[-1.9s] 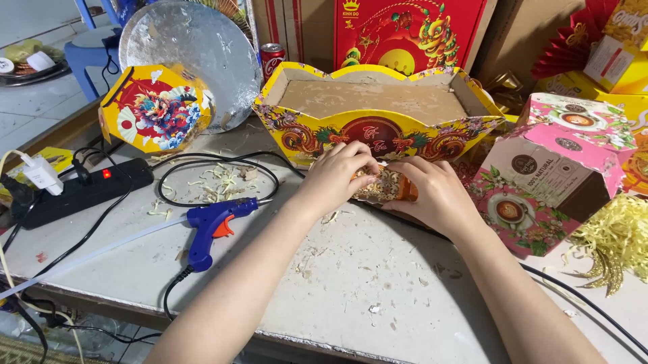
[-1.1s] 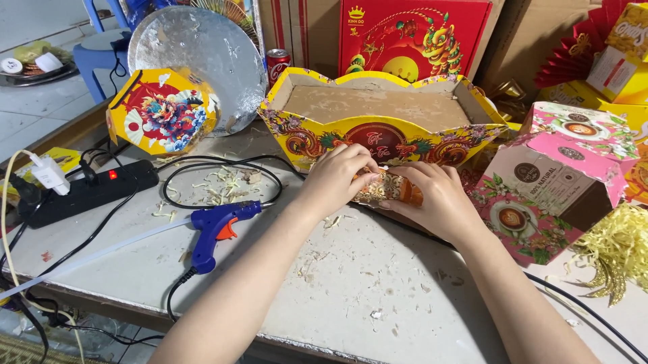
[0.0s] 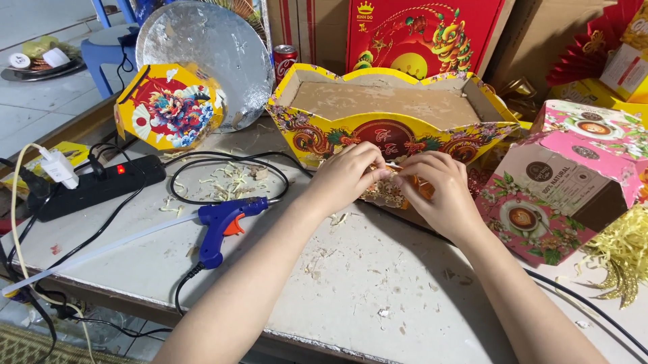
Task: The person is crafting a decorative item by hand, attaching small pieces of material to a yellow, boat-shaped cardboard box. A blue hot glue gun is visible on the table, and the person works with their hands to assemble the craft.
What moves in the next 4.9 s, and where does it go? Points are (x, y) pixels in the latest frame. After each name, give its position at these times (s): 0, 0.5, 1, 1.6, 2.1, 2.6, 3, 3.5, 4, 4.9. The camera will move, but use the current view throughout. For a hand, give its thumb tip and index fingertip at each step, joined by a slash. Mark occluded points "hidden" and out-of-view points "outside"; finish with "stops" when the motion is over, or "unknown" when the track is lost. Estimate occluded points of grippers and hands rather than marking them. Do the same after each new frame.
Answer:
left hand: (383, 172)/(379, 172) (386, 174)/(382, 177) (388, 179)/(389, 176) (404, 171)/(405, 173) (406, 168)/(406, 176) (404, 169)/(402, 179) (402, 165)/(405, 178) (404, 165)/(407, 179) (394, 157)/(400, 172) (398, 160)/(401, 175)
right hand: (399, 181)/(396, 176) (404, 175)/(403, 173) (402, 177)/(400, 171) (410, 161)/(406, 171) (419, 159)/(409, 176) (413, 162)/(407, 180) (411, 165)/(403, 175) (414, 162)/(402, 180) (431, 153)/(409, 160) (417, 162)/(406, 172)

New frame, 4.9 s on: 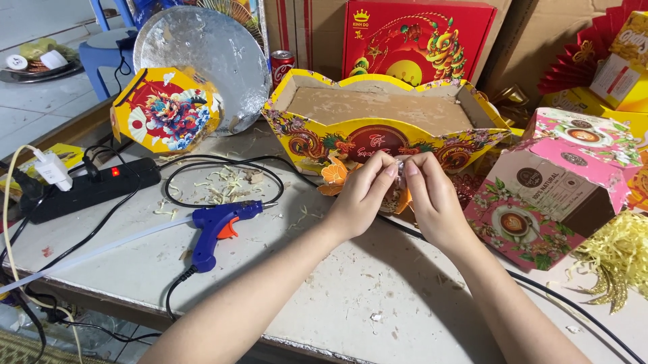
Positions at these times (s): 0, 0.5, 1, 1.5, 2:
right hand: (412, 167)/(401, 176) (408, 167)/(399, 171) (406, 170)/(397, 178) (406, 171)/(395, 182) (396, 176)/(391, 177)

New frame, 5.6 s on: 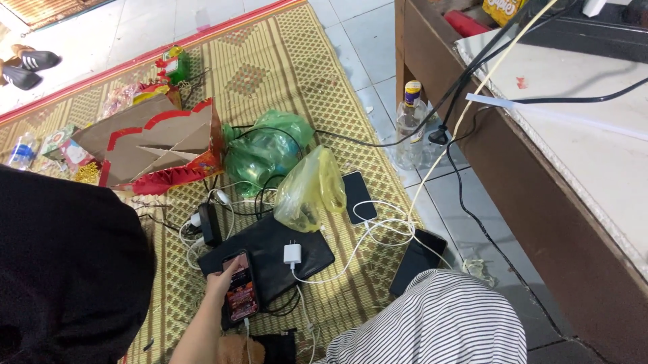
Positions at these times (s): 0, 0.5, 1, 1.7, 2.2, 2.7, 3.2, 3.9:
left hand: (238, 259)/(225, 279) (226, 238)/(220, 260) unknown

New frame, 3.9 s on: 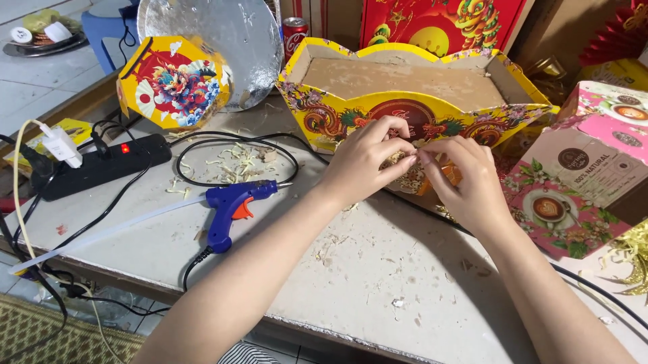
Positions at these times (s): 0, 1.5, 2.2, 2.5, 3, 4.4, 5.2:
left hand: (410, 157)/(408, 154) (405, 161)/(407, 153) (408, 155)/(408, 150) (409, 158)/(409, 153) (409, 158)/(408, 157) (420, 153)/(421, 161) (415, 158)/(423, 155)
right hand: (424, 158)/(421, 149) (427, 165)/(428, 157) (423, 159)/(425, 154) (419, 161)/(419, 157) (420, 162)/(418, 159) (429, 148)/(420, 159) (437, 154)/(429, 160)

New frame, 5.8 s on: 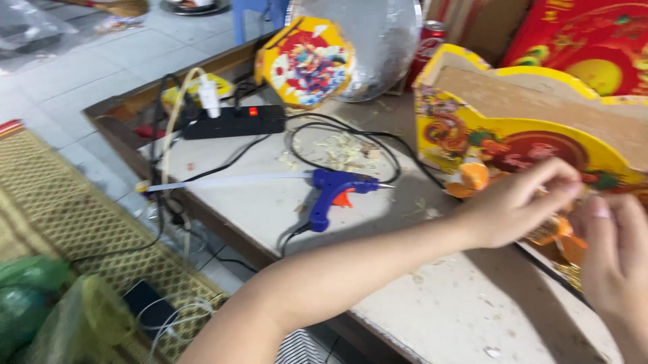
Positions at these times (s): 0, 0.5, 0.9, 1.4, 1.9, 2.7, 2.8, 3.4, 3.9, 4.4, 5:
small piece of clear tape: (586, 202) (584, 196) (577, 195) (577, 198) (583, 208) (578, 206) (579, 206) (580, 205) (580, 200) (572, 196) (567, 195)
left hand: (573, 195)/(579, 188) (580, 199)/(581, 195) (577, 194)/(579, 190) (578, 195)/(579, 193) (576, 208)/(576, 207) (573, 203)/(572, 207) (572, 202)/(571, 206) (577, 207)/(573, 208) (579, 204)/(579, 191) (570, 192)/(562, 191) (566, 186)/(558, 184)
right hand: (602, 206)/(588, 219) (584, 210)/(576, 209) (589, 208)/(569, 206) (575, 212)/(563, 211) (593, 217)/(571, 226) (591, 220)/(571, 230) (590, 218)/(569, 228) (583, 217)/(567, 230) (581, 212)/(570, 219) (577, 211)/(569, 204) (574, 210)/(571, 199)

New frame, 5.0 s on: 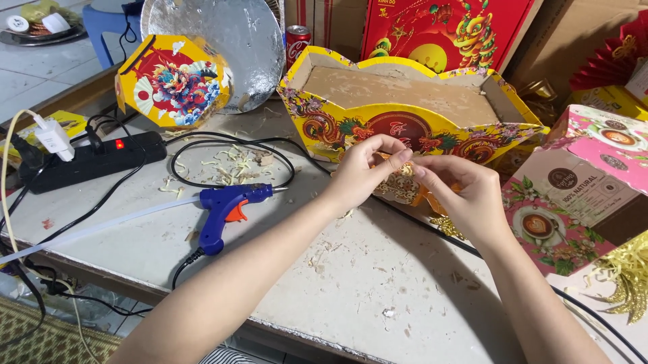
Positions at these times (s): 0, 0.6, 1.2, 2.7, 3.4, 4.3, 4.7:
small piece of clear tape: (412, 160) (424, 157) (427, 159) (419, 160) stops
left hand: (408, 153)/(406, 152) (414, 161)/(411, 157) (417, 170)/(416, 162) (413, 167)/(418, 160) (421, 175)/(419, 173) (413, 171)/(418, 161) (414, 169)/(419, 164)
right hand: (418, 171)/(415, 162) (437, 156)/(430, 154) (440, 157)/(434, 145) (426, 162)/(420, 152) (428, 157)/(425, 152) (420, 164)/(421, 153) (424, 163)/(424, 153)

